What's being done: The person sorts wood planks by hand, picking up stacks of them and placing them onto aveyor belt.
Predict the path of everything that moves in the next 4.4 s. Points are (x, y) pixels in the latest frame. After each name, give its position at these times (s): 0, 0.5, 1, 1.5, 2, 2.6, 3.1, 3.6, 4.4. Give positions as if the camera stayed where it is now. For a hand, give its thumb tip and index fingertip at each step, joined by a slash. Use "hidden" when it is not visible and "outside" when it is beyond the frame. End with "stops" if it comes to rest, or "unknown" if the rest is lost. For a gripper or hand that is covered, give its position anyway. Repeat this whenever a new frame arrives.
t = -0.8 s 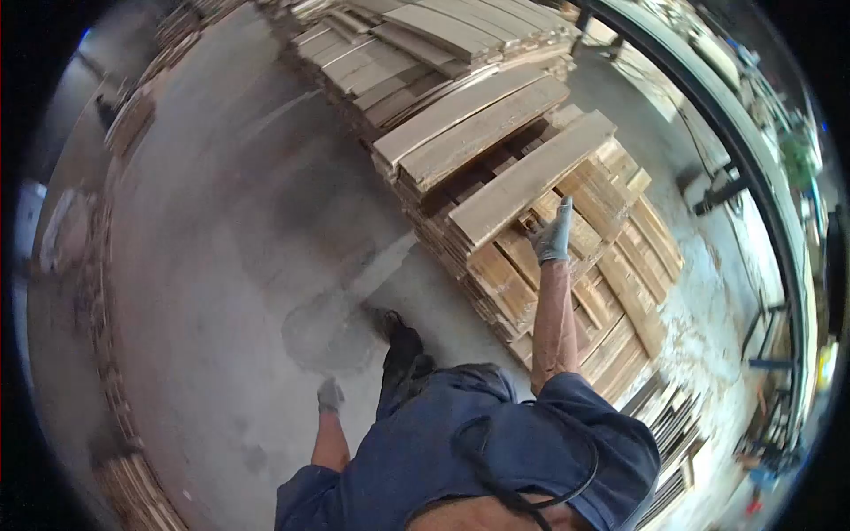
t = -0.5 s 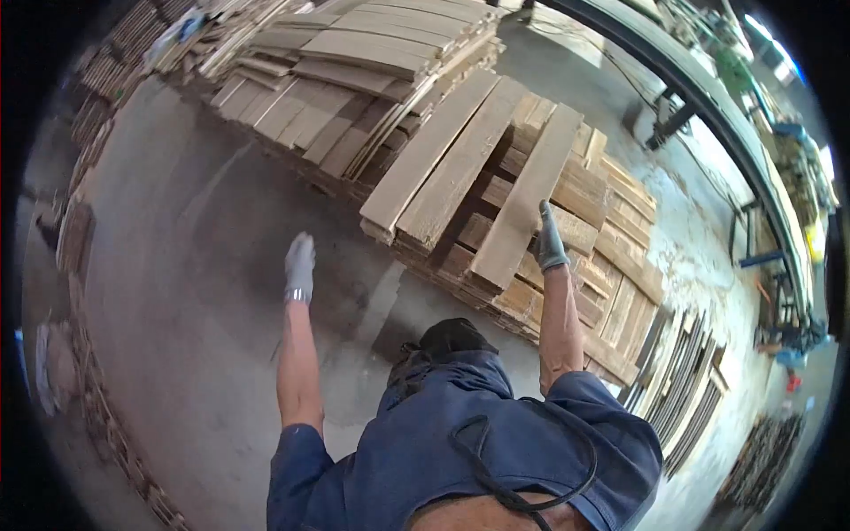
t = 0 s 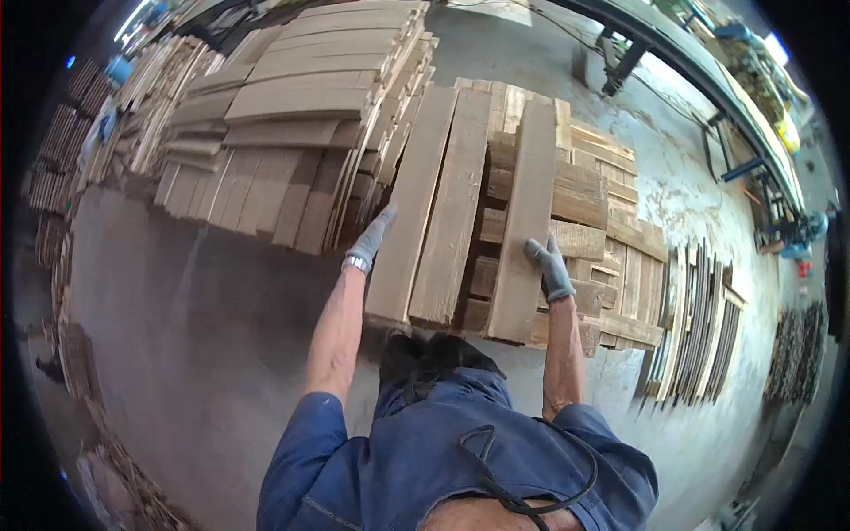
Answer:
stack of wooden planks: (465, 210) (454, 199) (460, 203) (460, 218) (452, 240) (554, 352) (657, 466) (719, 451) (775, 279)
left hand: (387, 205)/(402, 208) (392, 190)/(414, 199) (385, 189)/(416, 201) (379, 214)/(412, 221) (362, 239)/(387, 244) (542, 382)/(542, 374) (669, 454)/(664, 446) (732, 417)/(726, 413) (769, 255)/(761, 252)
right hand: (528, 240)/(536, 226) (526, 216)/(503, 222) (534, 226)/(511, 227) (531, 247)/(511, 246) (531, 341)/(521, 341) (555, 494)/(546, 487) (617, 499)/(607, 493) (691, 451)/(680, 450) (766, 288)/(756, 289)

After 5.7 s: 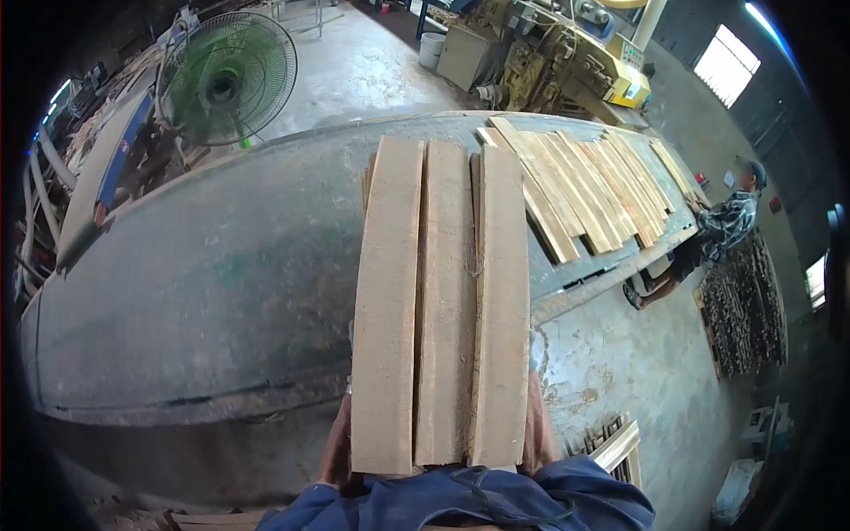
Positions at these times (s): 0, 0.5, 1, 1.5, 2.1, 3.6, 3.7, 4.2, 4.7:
stack of wooden planks: (442, 305) (424, 200) (434, 216) (432, 225) (406, 226) (405, 237) (406, 237) (381, 247) (326, 250)
left hand: (344, 375)/(330, 366) (377, 208)/(347, 182) (342, 241)/(316, 217) (409, 218)/(400, 201) (257, 273)/(251, 254) (337, 232)/(328, 215) (386, 237)/(383, 214) (419, 267)/(415, 257) (360, 273)/(356, 254)
right hand: (502, 340)/(493, 335) (481, 194)/(503, 187) (507, 216)/(521, 198) (497, 215)/(505, 195) (387, 236)/(412, 196) (454, 256)/(474, 240) (450, 256)/(468, 234) (511, 230)/(531, 218) (424, 249)/(450, 224)

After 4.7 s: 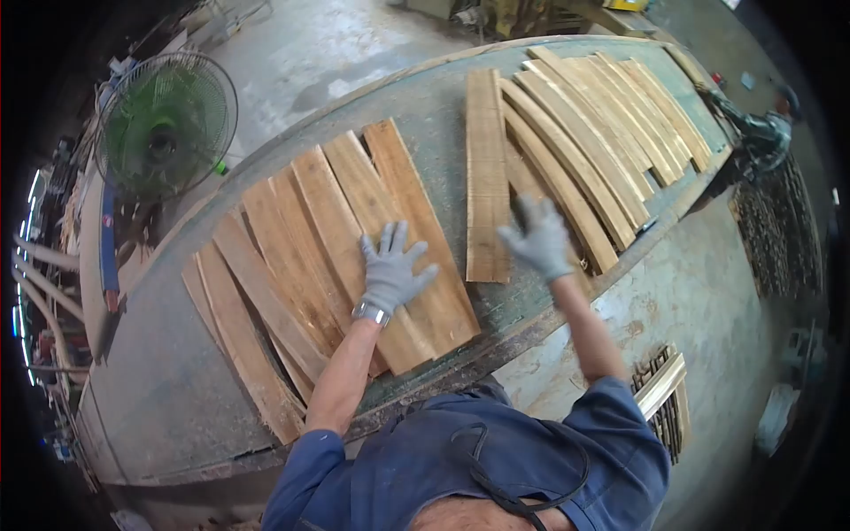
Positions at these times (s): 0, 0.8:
stack of wooden planks: (385, 252) (320, 294)
left hand: (432, 269)/(421, 246) (363, 313)/(352, 282)
right hand: (503, 229)/(524, 193) (536, 238)/(544, 222)

